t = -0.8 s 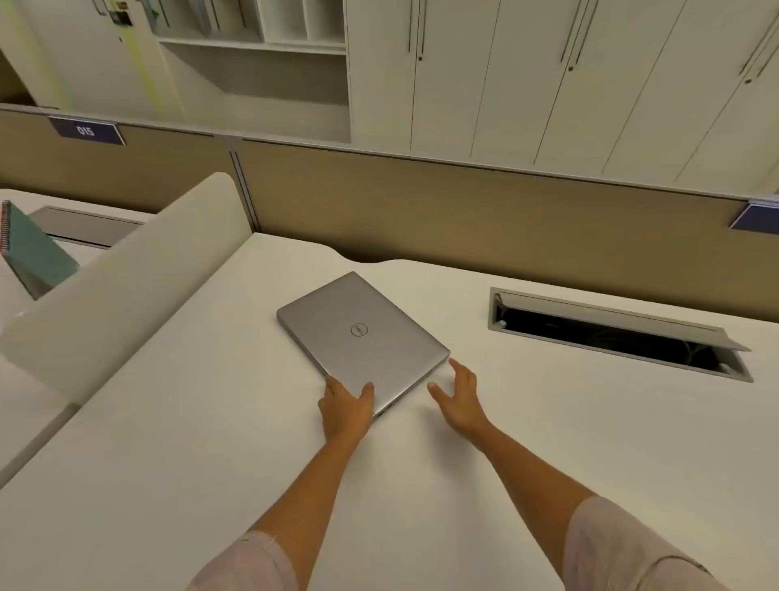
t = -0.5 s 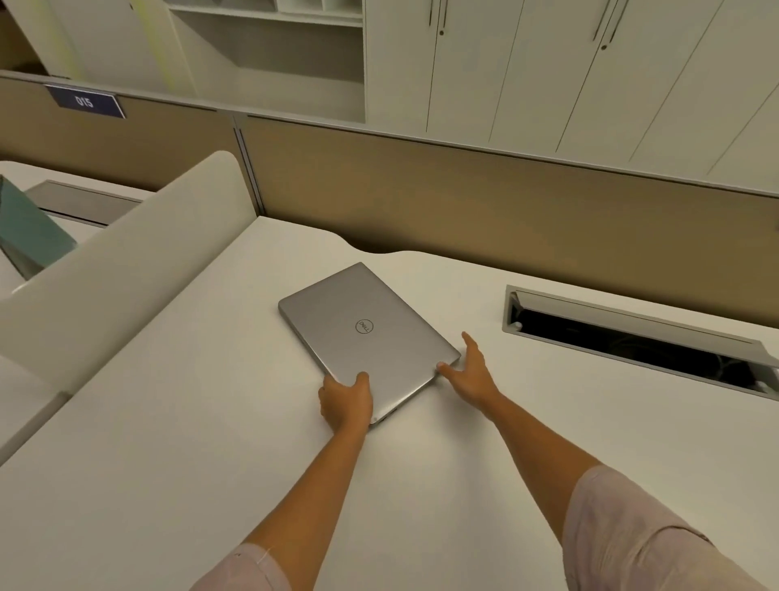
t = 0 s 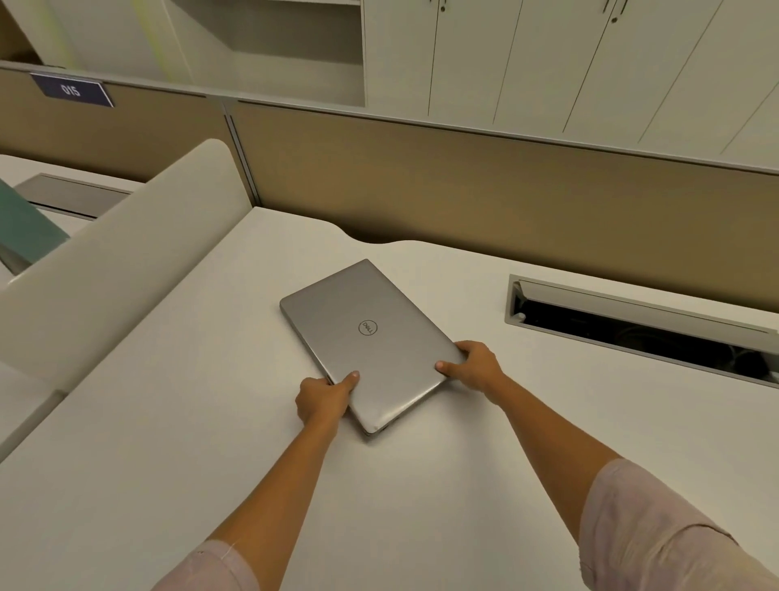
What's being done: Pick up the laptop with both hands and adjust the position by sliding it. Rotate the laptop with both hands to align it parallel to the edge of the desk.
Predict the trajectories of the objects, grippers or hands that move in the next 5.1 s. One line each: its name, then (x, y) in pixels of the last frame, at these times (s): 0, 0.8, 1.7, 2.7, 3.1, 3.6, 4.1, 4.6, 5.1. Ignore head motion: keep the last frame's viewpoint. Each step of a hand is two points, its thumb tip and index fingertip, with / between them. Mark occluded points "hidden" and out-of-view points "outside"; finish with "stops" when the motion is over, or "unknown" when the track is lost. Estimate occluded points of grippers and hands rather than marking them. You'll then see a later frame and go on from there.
silver Dell laptop: (369, 331) (450, 443) (481, 478) (480, 460) (497, 453) (524, 475) stops
left hand: (360, 373)/(347, 391) (416, 490)/(389, 503) (431, 570)/(369, 470) outside/(440, 493) (382, 510)/(399, 407) (398, 445)/(436, 396) outside/(486, 493) (481, 564)/(472, 503) (448, 524)/(466, 471)
right hand: (434, 365)/(447, 355) (515, 529)/(544, 516) (549, 446)/(562, 408) (506, 385)/(524, 361) (566, 420)/(605, 423) (612, 493)/(662, 514) (556, 533)/(571, 443) (555, 560)/(581, 456) (517, 554)/(582, 484)

